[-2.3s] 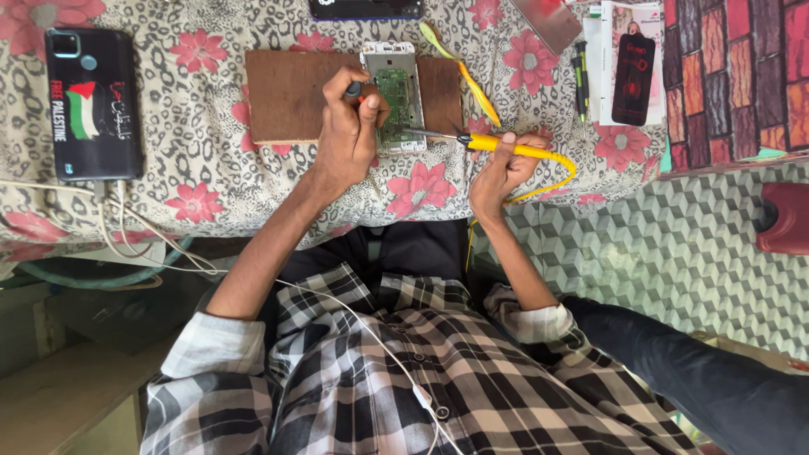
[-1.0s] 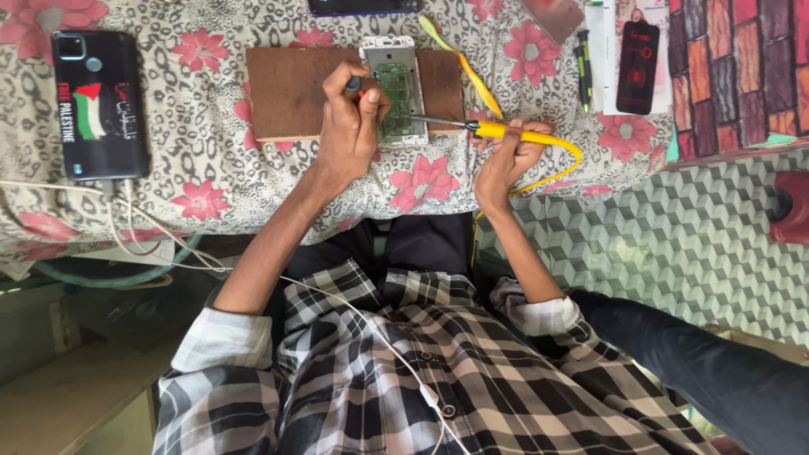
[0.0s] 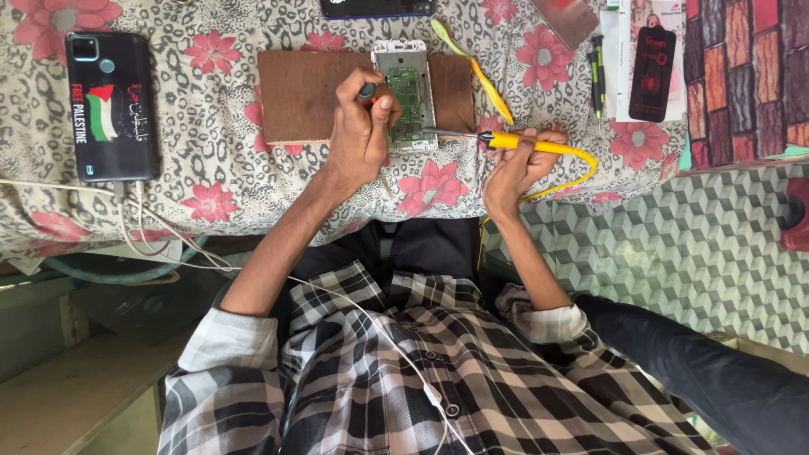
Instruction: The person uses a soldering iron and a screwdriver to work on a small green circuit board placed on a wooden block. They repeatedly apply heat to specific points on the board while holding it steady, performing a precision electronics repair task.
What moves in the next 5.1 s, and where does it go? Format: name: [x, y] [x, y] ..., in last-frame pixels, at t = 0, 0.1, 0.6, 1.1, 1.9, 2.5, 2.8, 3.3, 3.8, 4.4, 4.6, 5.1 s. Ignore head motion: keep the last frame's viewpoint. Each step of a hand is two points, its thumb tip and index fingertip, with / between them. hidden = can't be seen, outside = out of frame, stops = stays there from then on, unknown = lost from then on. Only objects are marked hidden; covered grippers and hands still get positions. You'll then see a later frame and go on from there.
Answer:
yellow soldering iron: [507, 140] [507, 140] [501, 140] [497, 145] [490, 144] [490, 144] [492, 138] [490, 131] [495, 134] [496, 138] stops
right hand: [529, 132]/[535, 138] [528, 130]/[533, 136] [521, 130]/[527, 140] [521, 134]/[526, 141] [510, 136]/[518, 143] [510, 135]/[517, 142] [511, 131]/[515, 137] [510, 122]/[515, 130] [515, 125]/[519, 134] [518, 129]/[522, 138] stops

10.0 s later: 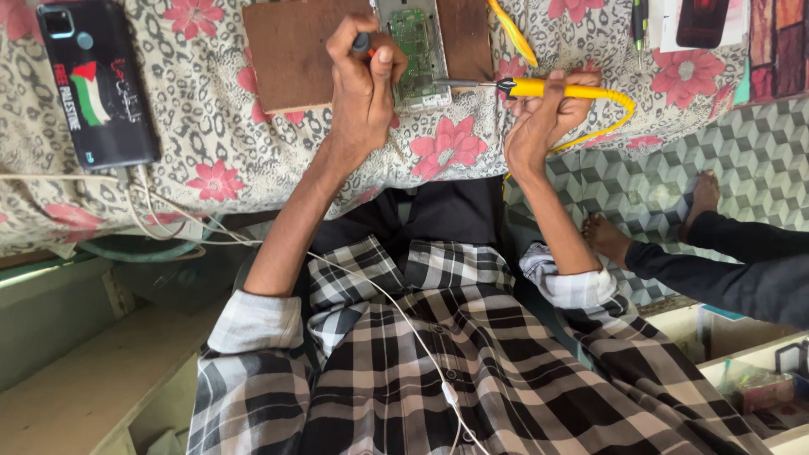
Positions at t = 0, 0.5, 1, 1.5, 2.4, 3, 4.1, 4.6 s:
yellow soldering iron: [531, 87] [523, 91] [521, 99] [497, 102] [484, 120] [486, 128] [512, 124] [510, 125]
left hand: [383, 52]/[369, 25] [387, 54]/[371, 26] [387, 60]/[374, 34] [391, 59]/[377, 41] [386, 54]/[375, 56] [374, 62]/[379, 74] [363, 41]/[367, 47] [356, 14]/[361, 25]
right hand: [560, 72]/[562, 84] [552, 78]/[554, 85] [548, 88]/[555, 99] [526, 81]/[531, 96] [501, 110]/[508, 131] [505, 124]/[514, 137] [541, 116]/[540, 129] [539, 118]/[537, 131]

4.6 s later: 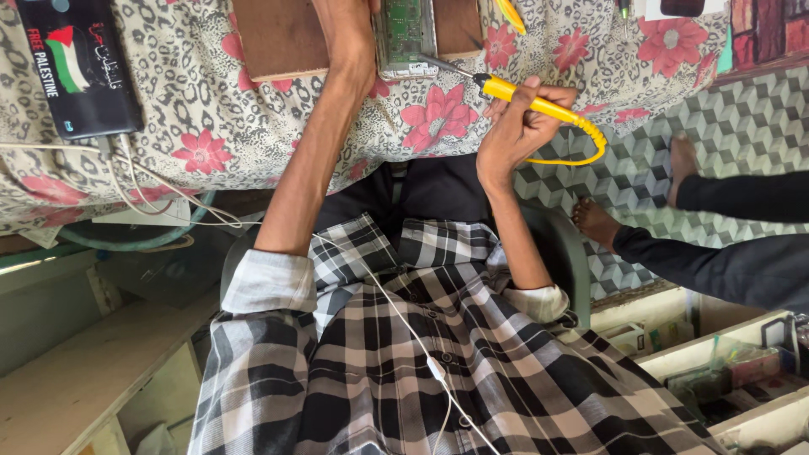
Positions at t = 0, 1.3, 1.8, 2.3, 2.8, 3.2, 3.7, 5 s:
yellow soldering iron: [503, 90] [523, 55] [516, 59] [533, 58] [523, 58] [523, 59] [519, 61] [509, 66]
right hand: [533, 81]/[531, 96] [553, 49]/[549, 53] [545, 46]/[533, 63] [565, 53]/[560, 46] [559, 47]/[551, 54] [555, 46]/[547, 56] [547, 50]/[549, 55] [524, 52]/[541, 61]

